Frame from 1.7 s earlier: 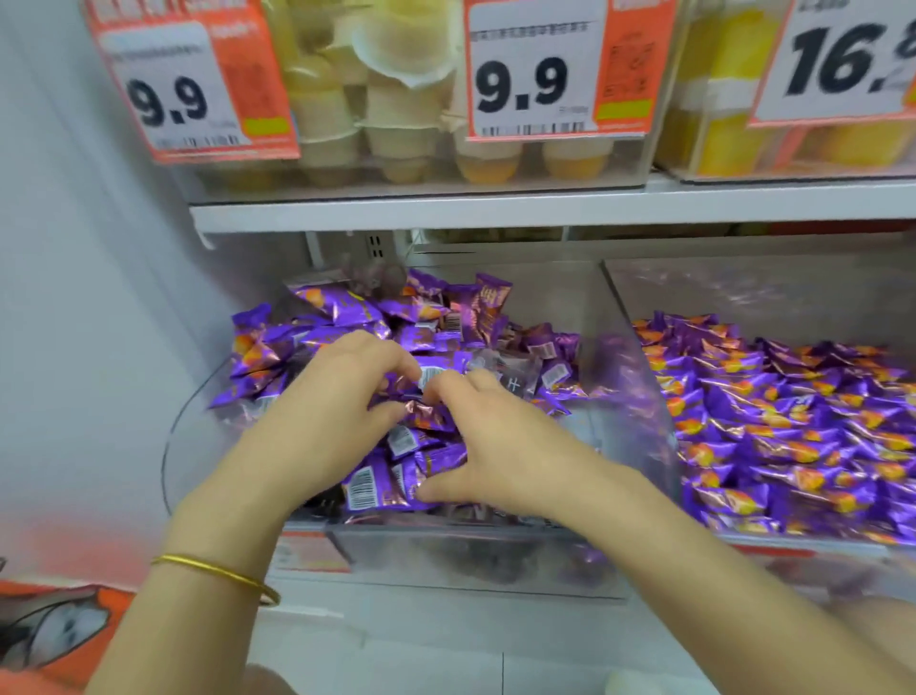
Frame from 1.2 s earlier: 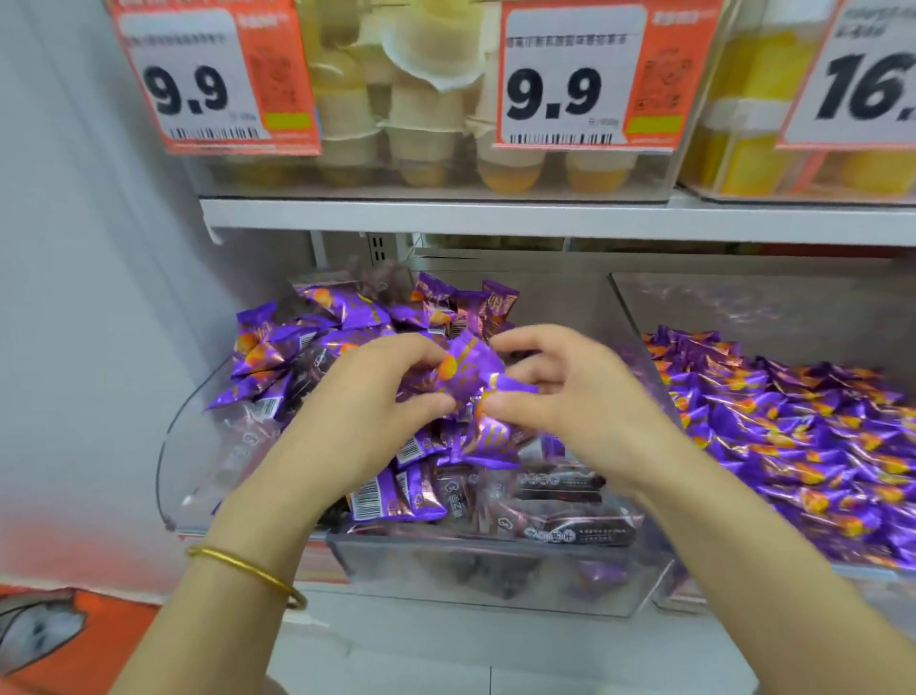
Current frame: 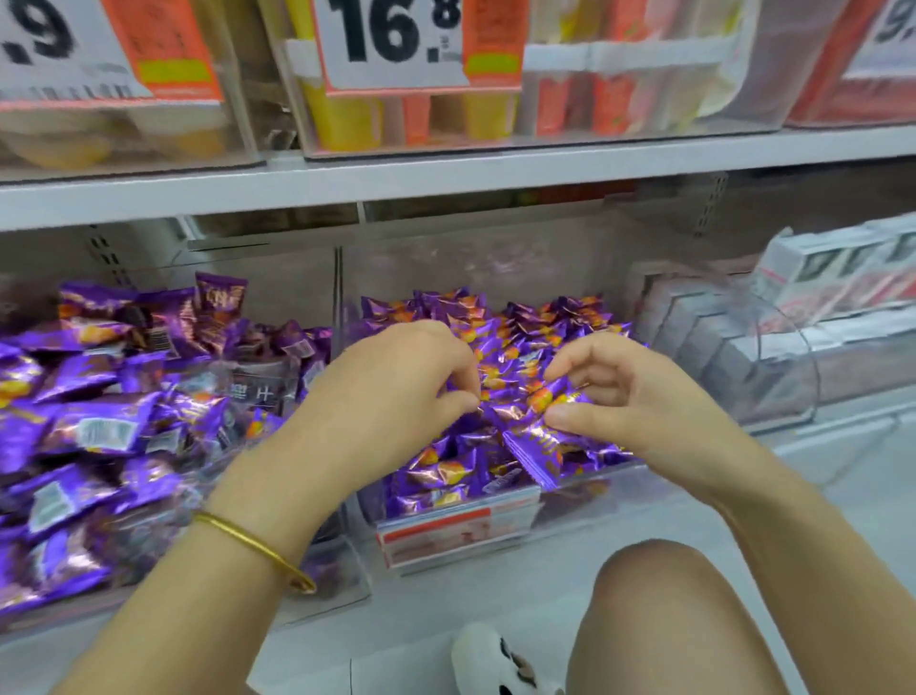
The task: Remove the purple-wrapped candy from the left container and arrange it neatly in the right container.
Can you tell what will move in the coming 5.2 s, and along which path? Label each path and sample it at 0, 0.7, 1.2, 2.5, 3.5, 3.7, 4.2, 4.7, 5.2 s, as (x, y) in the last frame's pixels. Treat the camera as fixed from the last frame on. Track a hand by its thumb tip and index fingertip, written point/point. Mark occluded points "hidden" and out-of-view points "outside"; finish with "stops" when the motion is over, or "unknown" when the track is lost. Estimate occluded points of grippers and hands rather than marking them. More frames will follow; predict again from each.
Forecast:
bunch of purple-wrapped candies: (530, 423) (559, 419) (557, 396) (539, 422) (508, 456) (523, 454) (520, 458) (529, 459) (516, 460)
left hand: (484, 392)/(481, 392) (506, 456)/(516, 445) (525, 471)/(513, 445) (489, 440)/(475, 451) (489, 427)/(492, 435) (513, 437)/(489, 444) (521, 445)/(516, 432) (520, 440)/(527, 426) (510, 425)/(526, 421)
right hand: (538, 421)/(545, 382) (570, 395)/(560, 390) (558, 374)/(561, 377) (539, 423)/(534, 382) (521, 451)/(504, 448) (546, 439)/(547, 445) (566, 468)/(555, 431) (557, 445)/(563, 441) (548, 446)/(545, 450)

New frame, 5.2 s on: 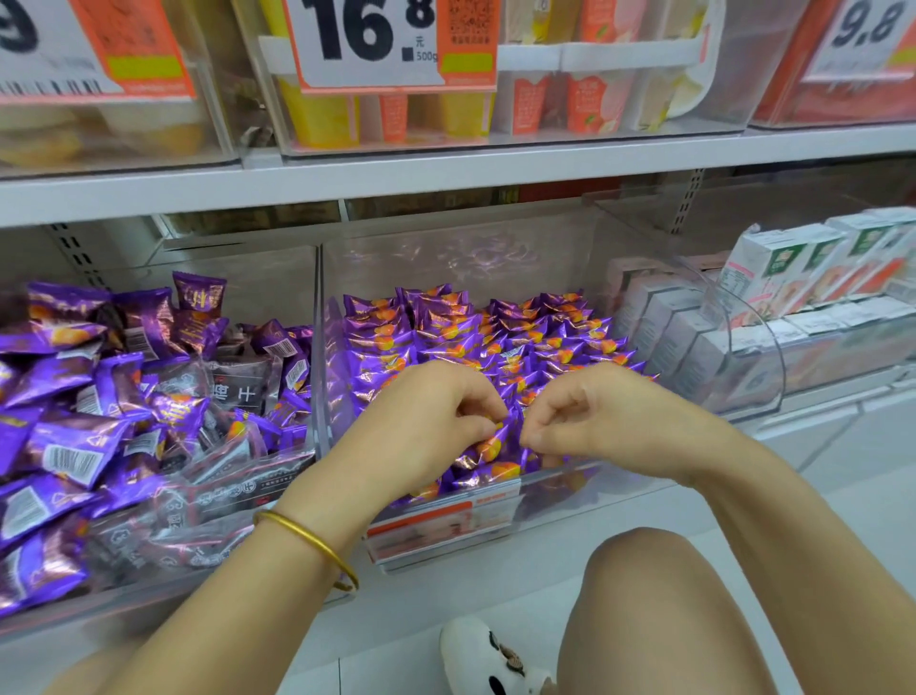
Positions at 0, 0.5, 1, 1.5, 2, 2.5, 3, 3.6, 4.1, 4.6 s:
bunch of purple-wrapped candies: hidden hidden hidden hidden hidden outside outside (114, 336) (139, 375) (107, 383)
bunch of purple-wrapped candies: hidden hidden hidden hidden hidden outside outside (195, 277) (234, 261) (181, 282)
left hand: (492, 419)/(507, 415) (479, 425)/(482, 421) outside outside outside outside outside (123, 346)/(135, 290) (146, 357)/(150, 331) (113, 342)/(126, 327)
right hand: (528, 438)/(525, 442) (508, 421)/(500, 389) (125, 424)/(53, 380) outside outside outside outside (186, 291)/(191, 276) (207, 317)/(207, 268) (174, 364)/(138, 325)

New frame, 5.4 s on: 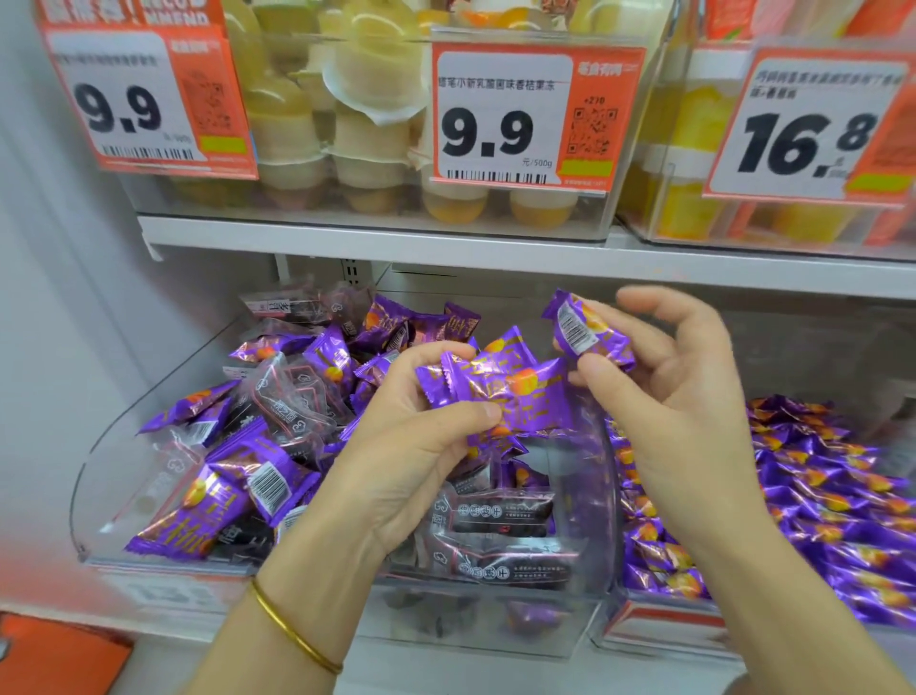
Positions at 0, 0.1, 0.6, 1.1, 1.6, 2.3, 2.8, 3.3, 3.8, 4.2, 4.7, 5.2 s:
bunch of purple-wrapped candies: (490, 387) (490, 386) (474, 368) (671, 353) (698, 332) (693, 336) (687, 334) (719, 364) (788, 381) (751, 409) (734, 417) hidden
bunch of purple-wrapped candies: (588, 330) (579, 351) (545, 392) (782, 389) (731, 383) (715, 389) (712, 387) (719, 382) (729, 376) (729, 376) (729, 376) hidden
left hand: (504, 417)/(488, 348) (507, 412)/(486, 350) (505, 393)/(479, 345) (716, 391)/(681, 344) (730, 362)/(693, 305) (707, 361)/(695, 313) (700, 358)/(688, 312) (721, 386)/(716, 343) (656, 337)/(649, 298) (640, 346)/(650, 319) (640, 345)/(652, 320) (509, 333)/(524, 305)
right hand: (572, 365)/(610, 304) (558, 386)/(576, 338) (534, 409)/(557, 354) (792, 411)/(796, 367) (735, 389)/(725, 362) (715, 400)/(732, 361) (740, 400)/(727, 381) (816, 345)/(744, 309) (800, 388)/(796, 364) (751, 418)/(759, 394) (729, 419)/(753, 390) (700, 364)/(723, 336)

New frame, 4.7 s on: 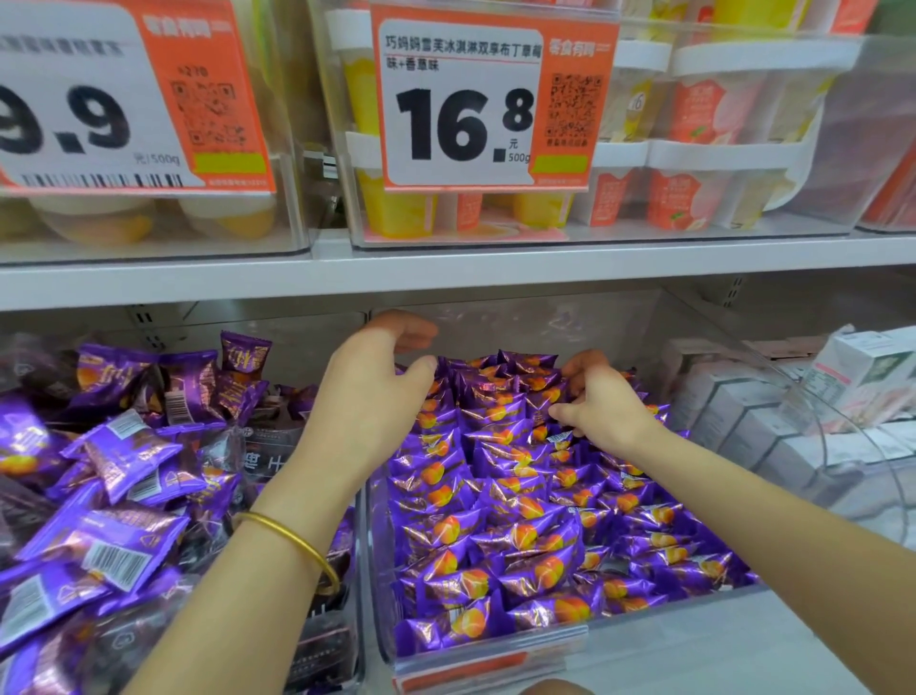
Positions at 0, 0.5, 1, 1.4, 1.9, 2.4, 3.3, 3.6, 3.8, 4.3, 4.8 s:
bunch of purple-wrapped candies: (215, 377) (228, 369) (238, 364) (258, 368) (258, 367) (232, 390) (295, 381) (298, 374) (314, 369) (309, 385) (593, 369)
left hand: (424, 354)/(436, 324) (270, 366)/(291, 329) (262, 409)/(234, 322) (285, 417)/(250, 340) (290, 388)/(273, 350) (263, 393)/(297, 366) (245, 365)/(248, 374) (331, 378)/(318, 367) (310, 391)/(286, 366) (353, 419)/(282, 332) (374, 377)/(362, 338)
right hand: (547, 405)/(564, 372) (484, 366)/(503, 331) (373, 387)/(363, 355) (371, 389)/(363, 360) (366, 386)/(359, 350) (253, 409)/(246, 341) (343, 342)/(352, 327) (311, 363)/(328, 345) (369, 353)/(372, 327) (330, 364)/(331, 334) (579, 362)/(598, 347)

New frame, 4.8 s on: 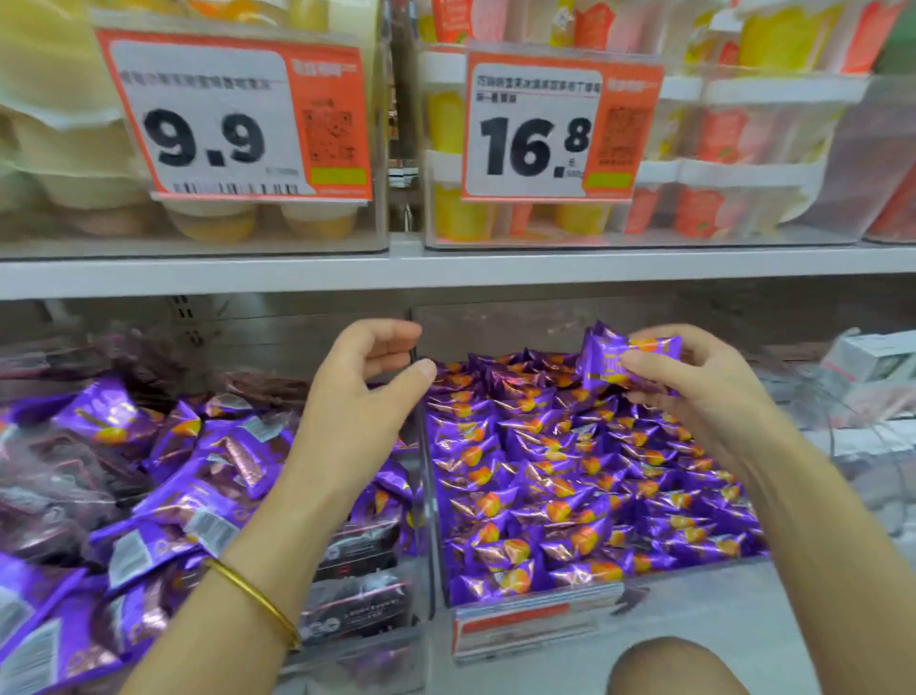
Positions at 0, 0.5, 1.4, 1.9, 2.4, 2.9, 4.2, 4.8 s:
bunch of purple-wrapped candies: (627, 360) (606, 422) (594, 427) hidden hidden hidden hidden hidden
bunch of purple-wrapped candies: hidden hidden hidden hidden (380, 441) (387, 447) (349, 379) (344, 401)
left hand: (435, 363)/(425, 328) (436, 362)/(441, 337) (338, 342)/(343, 320) (397, 452)/(390, 360) (386, 494)/(405, 398) (391, 479)/(405, 403) (374, 433)/(368, 378) (342, 374)/(359, 369)
right hand: (612, 354)/(628, 342) (601, 434)/(596, 412) (590, 449)/(595, 400) (466, 388)/(457, 353) (484, 391)/(474, 367) (477, 393)/(467, 372) (366, 373)/(379, 367) (363, 380)/(376, 366)

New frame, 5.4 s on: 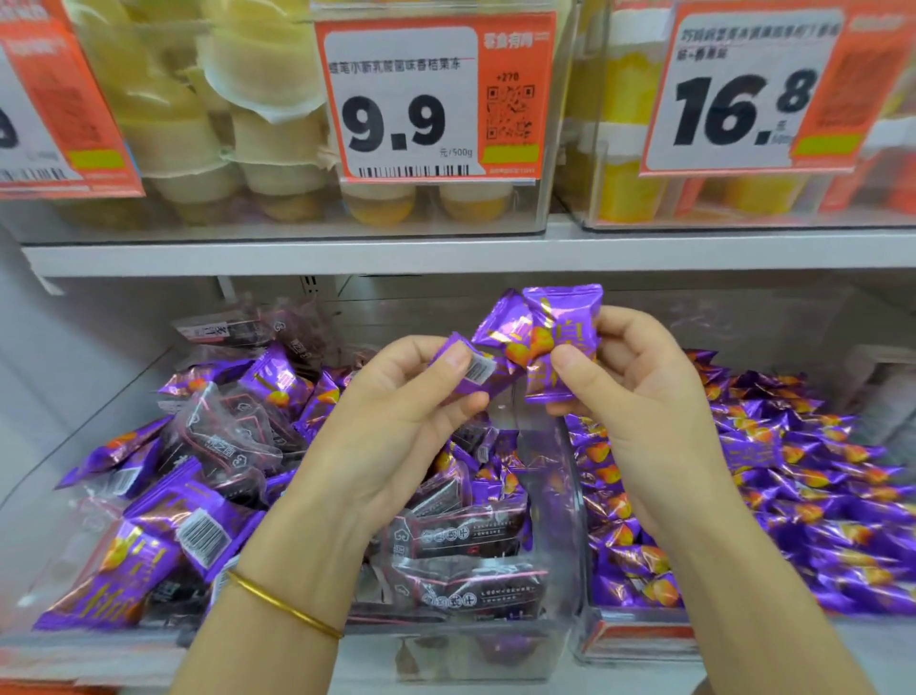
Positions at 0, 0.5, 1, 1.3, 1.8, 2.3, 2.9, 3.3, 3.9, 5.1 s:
bunch of purple-wrapped candies: (527, 344) (522, 355) (519, 363) (523, 376) (626, 392) (897, 413) (785, 478) (769, 477) (759, 476) hidden
left hand: (468, 353)/(474, 359) (496, 407)/(470, 344) (493, 343)/(500, 339) (498, 354)/(513, 348) (642, 397)/(632, 360) (689, 363)/(673, 312) (625, 372)/(660, 348) (590, 359)/(621, 332) (568, 352)/(605, 329) (486, 459)/(509, 422)
right hand: (550, 350)/(563, 315) (554, 357)/(556, 324) (541, 380)/(530, 314) (570, 406)/(523, 343) (631, 440)/(635, 327) (860, 464)/(894, 403) (773, 522)/(787, 431) (767, 504)/(753, 430) (758, 514)/(741, 419) (582, 390)/(570, 356)

